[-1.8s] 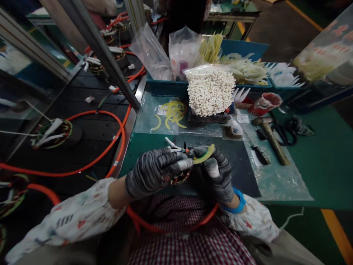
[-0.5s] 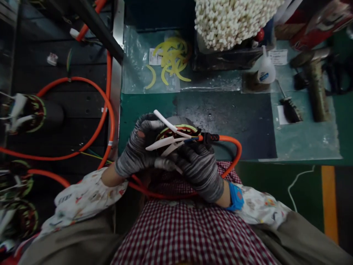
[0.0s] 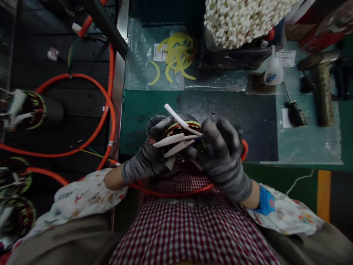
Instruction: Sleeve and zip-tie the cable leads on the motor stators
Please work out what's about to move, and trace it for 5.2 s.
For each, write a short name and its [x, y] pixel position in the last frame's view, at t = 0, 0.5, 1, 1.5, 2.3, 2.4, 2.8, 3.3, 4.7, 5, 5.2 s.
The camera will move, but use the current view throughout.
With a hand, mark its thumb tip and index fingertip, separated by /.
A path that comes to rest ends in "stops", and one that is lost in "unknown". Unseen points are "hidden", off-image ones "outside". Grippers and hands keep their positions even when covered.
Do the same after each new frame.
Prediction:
motor stator with orange cable: [182, 138] [191, 139] [204, 134] [205, 132] [186, 124] [187, 123] [189, 125] [189, 124] [187, 125] [189, 123] [190, 124]
white zip tie: hidden hidden hidden hidden hidden hidden [243, 65] hidden [187, 142] [192, 133] [194, 137]
left hand: [178, 161]/[175, 124] [182, 163]/[190, 129] [197, 152]/[204, 120] [201, 153]/[216, 125] [186, 143]/[194, 135] [188, 141]/[193, 132] [189, 143]/[191, 134] [190, 143]/[191, 137] [193, 142]/[195, 132] [192, 144]/[192, 137] [192, 144]/[193, 136]
right hand: [188, 150]/[183, 137] [189, 147]/[196, 120] [204, 147]/[201, 141] unknown

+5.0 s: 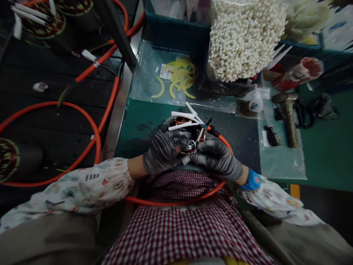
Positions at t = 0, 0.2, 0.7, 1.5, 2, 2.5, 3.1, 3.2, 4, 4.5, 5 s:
motor stator with orange cable: [189, 135] [189, 136] [185, 137] [181, 134] [183, 133] [183, 133] [184, 134] [184, 134] [184, 135] [185, 131] [181, 131]
white zip tie: [191, 146] [194, 149] [195, 152] [203, 119] [204, 118] [204, 120] [205, 118] [208, 116] [206, 118] [206, 118] [203, 116]
white zip tie: hidden hidden hidden hidden [254, 81] [210, 126] [186, 151] [185, 129] [183, 154] [182, 149] [183, 161]
left hand: [190, 156]/[191, 149] [190, 156]/[191, 148] [172, 149]/[177, 143] [182, 145]/[180, 142] [182, 150]/[180, 143] [184, 150]/[179, 144] [184, 152]/[183, 143] [184, 151]/[184, 143] [185, 150]/[183, 143] [181, 148]/[182, 144] [168, 127]/[175, 122]
right hand: [192, 159]/[189, 155] [188, 168]/[185, 169] [193, 130]/[195, 115] [210, 73]/[216, 64] [293, 87]/[288, 81] unknown

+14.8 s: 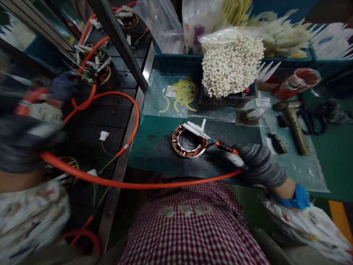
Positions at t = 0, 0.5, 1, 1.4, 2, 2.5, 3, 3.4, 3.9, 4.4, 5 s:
motor stator with orange cable: [189, 141] [191, 142] [180, 141] [178, 143] [176, 147] [179, 148] [181, 144] [186, 149] [180, 143] stops
curved green circuit board: hidden hidden hidden hidden hidden [206, 128] [207, 175] [225, 165] [209, 157] [199, 148] [203, 136]
right hand: [225, 153]/[229, 159] [226, 149]/[223, 141] [198, 132]/[201, 129] [194, 136]/[195, 131] [182, 124]/[180, 124] [212, 127]/[208, 123] [200, 176]/[200, 165] [213, 163]/[217, 161] [199, 159]/[200, 153] [191, 153]/[187, 151] [205, 136]/[199, 136]

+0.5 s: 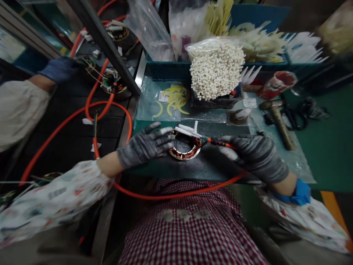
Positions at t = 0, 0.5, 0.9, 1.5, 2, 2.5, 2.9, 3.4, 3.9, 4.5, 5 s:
motor stator with orange cable: [185, 144] [174, 144] [173, 146] [171, 150] [174, 150] [175, 146] [180, 150] [173, 145] stops
curved yellow sleeve: hidden hidden hidden hidden hidden hidden hidden hidden hidden [155, 104] [197, 138]
curved green circuit board: hidden hidden hidden hidden [199, 130] [201, 175] [217, 164] [201, 157] [192, 149] [196, 137] [196, 135]
left hand: [162, 150]/[170, 148] [178, 132]/[176, 125] [176, 121]/[176, 120] [165, 141]/[170, 140] [179, 139]/[185, 136] [192, 134]/[191, 127] [193, 159]/[205, 151] [187, 159]/[187, 151] unknown
right hand: [218, 148]/[215, 141] [190, 134]/[194, 131] [187, 138]/[188, 133] [175, 127]/[173, 127] [203, 128]/[200, 125] [195, 176]/[193, 166] [207, 163]/[209, 160] [192, 160]/[192, 154] [184, 154]/[181, 153] [197, 137]/[191, 138] [195, 136]/[191, 136]

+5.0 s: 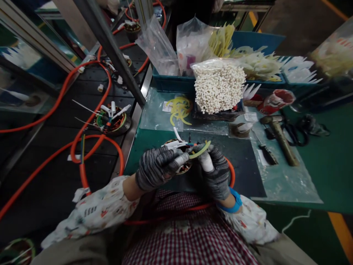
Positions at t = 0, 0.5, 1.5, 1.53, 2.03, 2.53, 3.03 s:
motor stator with orange cable: [178, 158] [176, 157] [173, 167] [174, 167] [180, 168] [179, 168] [189, 166]
curved yellow sleeve: [201, 152] [190, 158] hidden hidden hidden hidden hidden
curved green circuit board: [200, 148] [189, 160] hidden hidden hidden hidden hidden
left hand: [180, 163]/[191, 156] [176, 149]/[171, 132] unknown
right hand: [199, 149]/[195, 149] [188, 166]/[181, 161] [169, 180]/[163, 179] [169, 180]/[163, 178] [184, 172]/[191, 149] [185, 181]/[194, 158] [197, 175]/[193, 158]

